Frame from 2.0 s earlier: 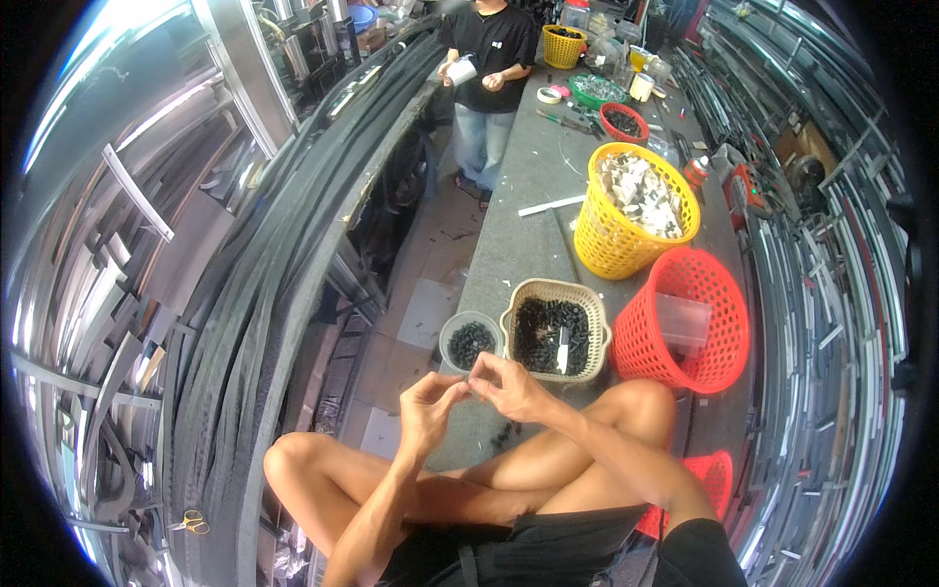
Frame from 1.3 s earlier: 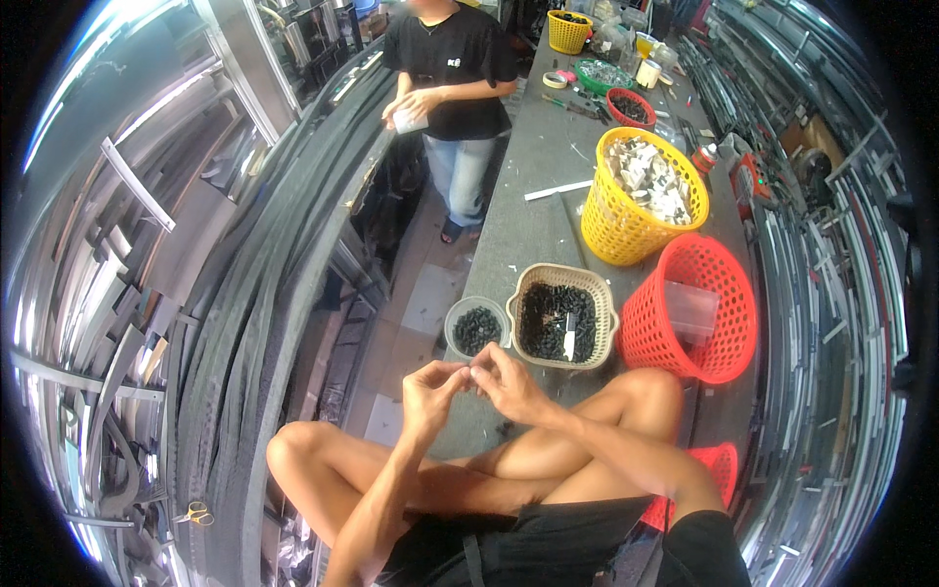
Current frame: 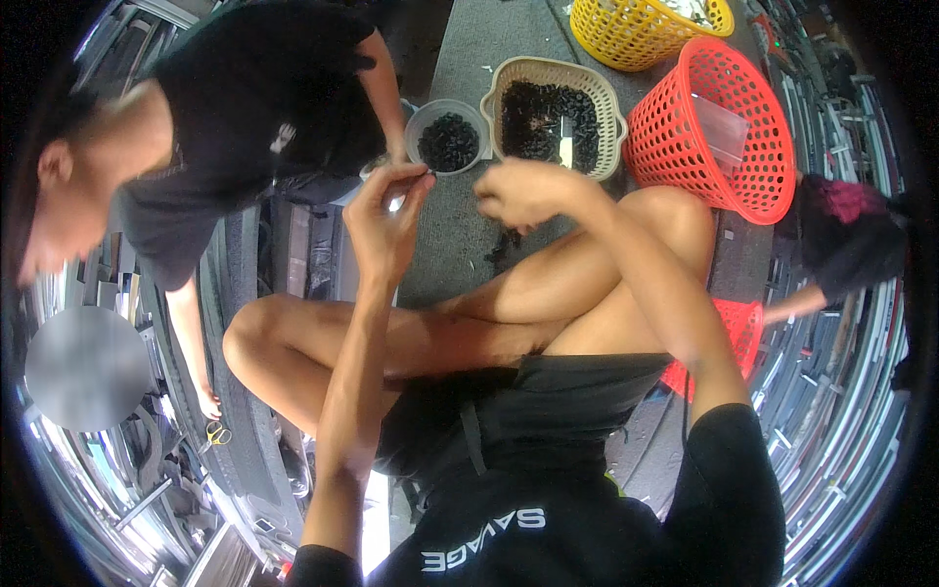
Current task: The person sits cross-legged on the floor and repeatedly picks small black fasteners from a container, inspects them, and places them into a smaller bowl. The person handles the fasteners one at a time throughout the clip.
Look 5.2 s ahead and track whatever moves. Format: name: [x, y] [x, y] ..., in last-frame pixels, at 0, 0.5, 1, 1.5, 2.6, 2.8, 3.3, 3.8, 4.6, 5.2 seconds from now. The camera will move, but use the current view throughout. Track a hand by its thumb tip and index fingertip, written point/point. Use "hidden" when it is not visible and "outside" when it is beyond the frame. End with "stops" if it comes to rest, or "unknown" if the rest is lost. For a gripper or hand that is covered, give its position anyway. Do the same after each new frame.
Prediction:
left hand: [430, 177]/[423, 165] [429, 173]/[425, 155] [456, 207]/[448, 196] [440, 193]/[437, 205] [435, 191]/[441, 196] [435, 192]/[441, 194] [432, 185]/[439, 191] [396, 174]/[408, 174] [425, 190]/[426, 178] [437, 186]/[429, 174]
right hand: [492, 214]/[509, 219] [500, 220]/[501, 225] [454, 191]/[468, 209] [535, 138]/[531, 126] [523, 104]/[532, 113] [527, 97]/[534, 105] [523, 81]/[528, 104] [473, 205]/[479, 205] [474, 198]/[471, 189] [447, 172]/[448, 168]

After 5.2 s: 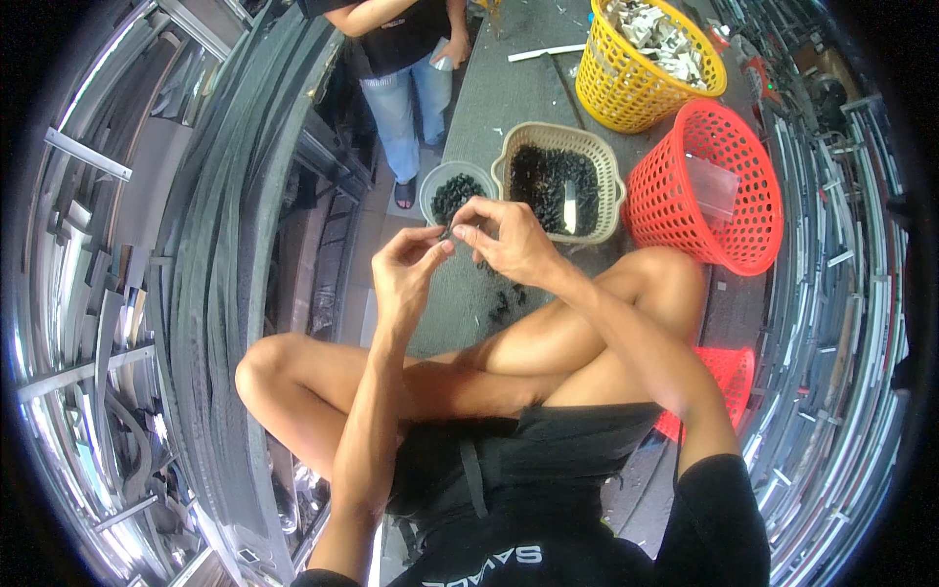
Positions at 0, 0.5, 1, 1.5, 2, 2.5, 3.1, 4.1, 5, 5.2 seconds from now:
left hand: [449, 245]/[441, 232] [449, 245]/[444, 236] [446, 241]/[443, 232] [444, 246]/[443, 243] [444, 245]/[446, 243] [444, 248]/[444, 245] [433, 239]/[436, 228] [427, 230]/[435, 223] [441, 237]/[442, 229] [447, 239]/[444, 231]
right hand: [459, 233]/[459, 229] [453, 234]/[454, 232] [455, 233]/[455, 234] [455, 236]/[459, 238] [454, 238]/[460, 241] [455, 238]/[462, 233] [466, 231]/[473, 231] [495, 263]/[492, 258] [463, 223]/[462, 215] [459, 228]/[458, 221]

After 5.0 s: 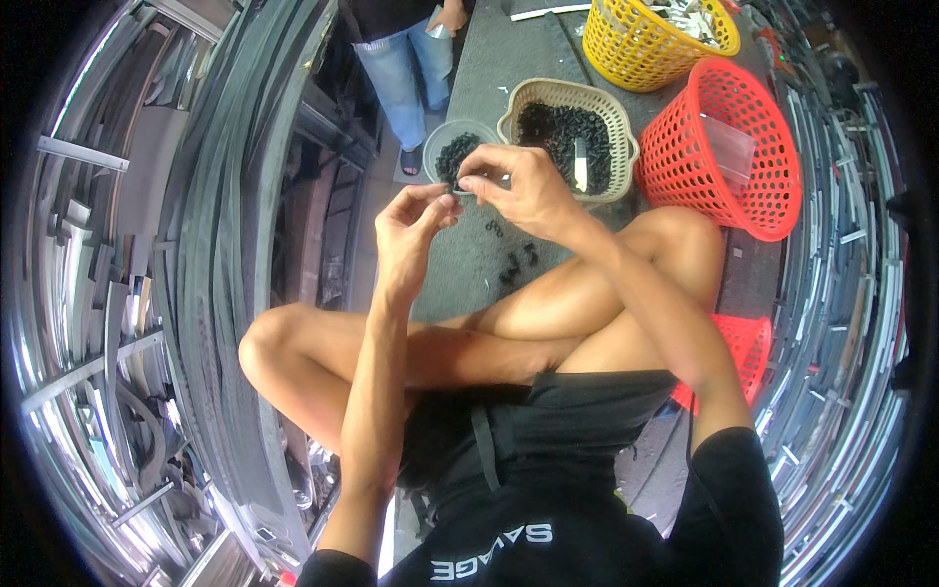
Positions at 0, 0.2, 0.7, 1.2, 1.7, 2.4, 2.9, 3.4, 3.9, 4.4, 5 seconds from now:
left hand: [446, 197]/[447, 189] [452, 199]/[450, 191] [461, 212]/[454, 205] [450, 211]/[445, 203] [451, 204]/[449, 196] [470, 193]/[469, 180] [486, 225]/[487, 220] [485, 221]/[478, 219] [458, 209]/[460, 221] [448, 189]/[455, 198] [446, 187]/[452, 193]
right hand: [468, 181]/[468, 173] [464, 186]/[464, 179] [463, 202]/[466, 204] [461, 203]/[462, 198] [478, 176]/[486, 175] [553, 160]/[549, 154] [521, 238]/[521, 241] [513, 241]/[510, 238] [476, 220]/[478, 203] [468, 193]/[468, 185] [463, 192]/[467, 184]

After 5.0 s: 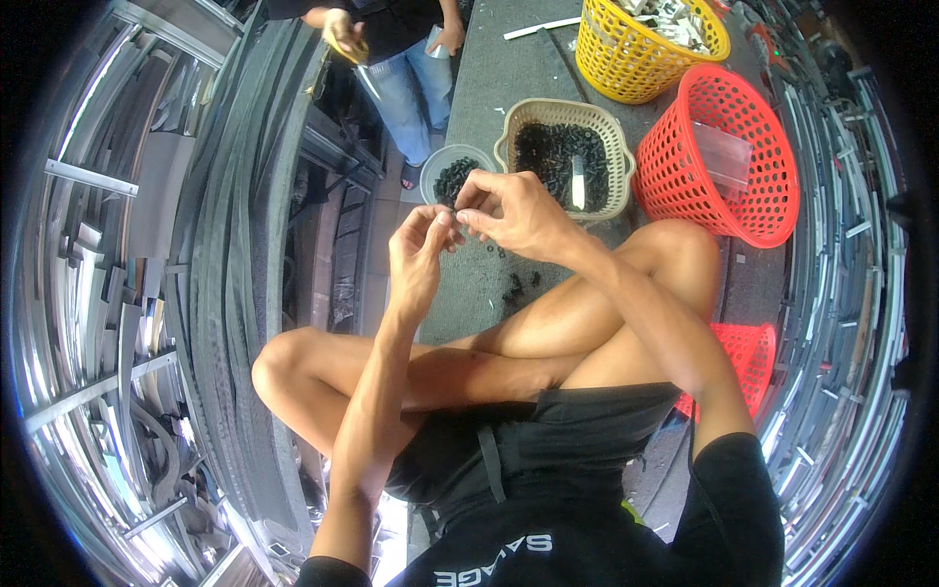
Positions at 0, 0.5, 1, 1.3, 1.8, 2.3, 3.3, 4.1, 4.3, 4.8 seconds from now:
left hand: [446, 213]/[453, 218] [450, 219]/[447, 212] [442, 220]/[442, 216] [436, 222]/[433, 219] [442, 225]/[438, 217] [439, 217]/[434, 204] [436, 220]/[438, 219] [431, 224]/[436, 227] [432, 219]/[437, 220] [474, 240]/[467, 231]
right hand: [462, 217]/[466, 209] [461, 214]/[463, 205] [455, 218]/[457, 214] [448, 217]/[453, 208] [457, 209]/[458, 208] [454, 208]/[453, 205] [452, 217]/[455, 210] [450, 223]/[453, 211] [447, 228]/[451, 212] [477, 206]/[480, 196]

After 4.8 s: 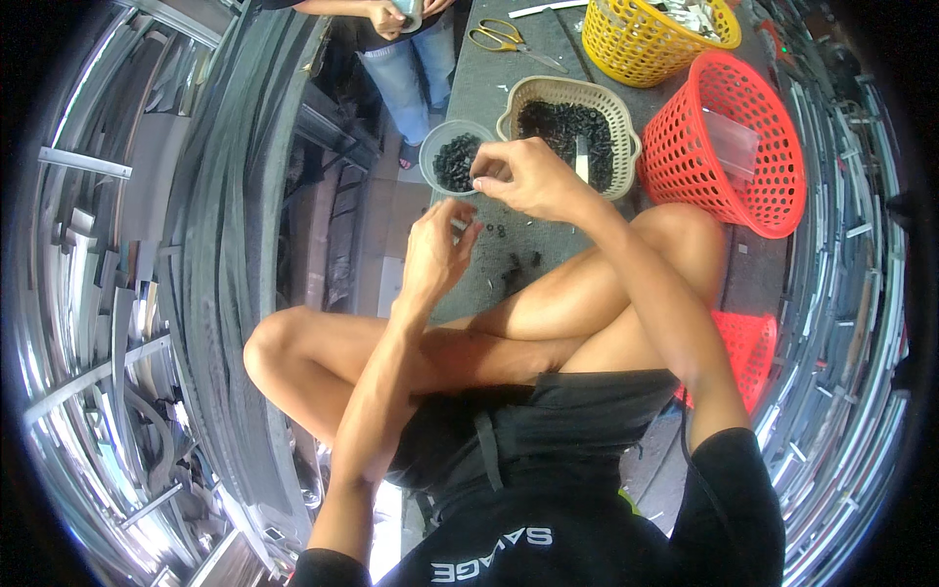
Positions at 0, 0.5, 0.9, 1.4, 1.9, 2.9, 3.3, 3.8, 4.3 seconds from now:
left hand: [473, 217]/[467, 208] [439, 196]/[434, 183] [450, 195]/[442, 184] [444, 195]/[437, 184] [449, 203]/[447, 192] [443, 195]/[441, 181] [449, 175]/[443, 159] [482, 246]/[475, 233] [454, 215]/[448, 205]
right hand: [478, 182]/[482, 173] [499, 222]/[496, 215] [484, 225]/[478, 218] [455, 186]/[456, 179] [454, 192]/[456, 189] [483, 210]/[483, 214] [507, 247]/[503, 240] [498, 235]/[499, 227] [510, 217]/[506, 211]

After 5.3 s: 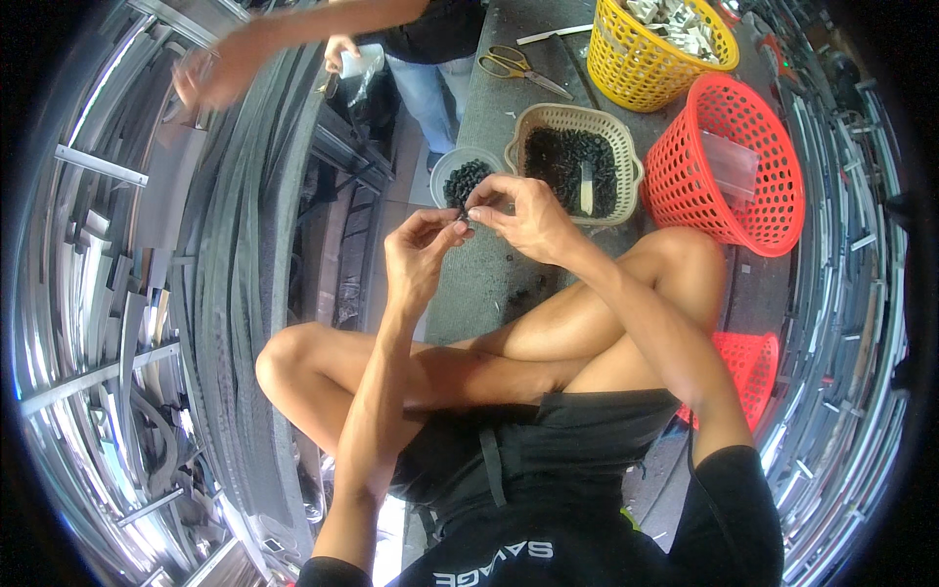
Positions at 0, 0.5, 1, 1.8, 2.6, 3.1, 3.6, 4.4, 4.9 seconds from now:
small black fastener: [462, 216] [461, 218] [456, 220] [437, 208] [448, 223] [451, 218] [460, 214] [458, 231] [462, 234]
left hand: [462, 224]/[457, 216] [461, 225]/[457, 221] [456, 227]/[452, 220] [434, 212]/[436, 206] [433, 227]/[438, 221] [446, 229]/[444, 222] [451, 230]/[452, 219] [453, 236]/[453, 231] [458, 241]/[457, 234]
right hand: [475, 212]/[476, 204] [469, 212]/[468, 209] [463, 219]/[467, 217] [508, 248]/[510, 237] [465, 229]/[465, 216] [457, 221]/[463, 212] [460, 218]/[463, 221] [462, 229]/[469, 231] [466, 233]/[472, 236]

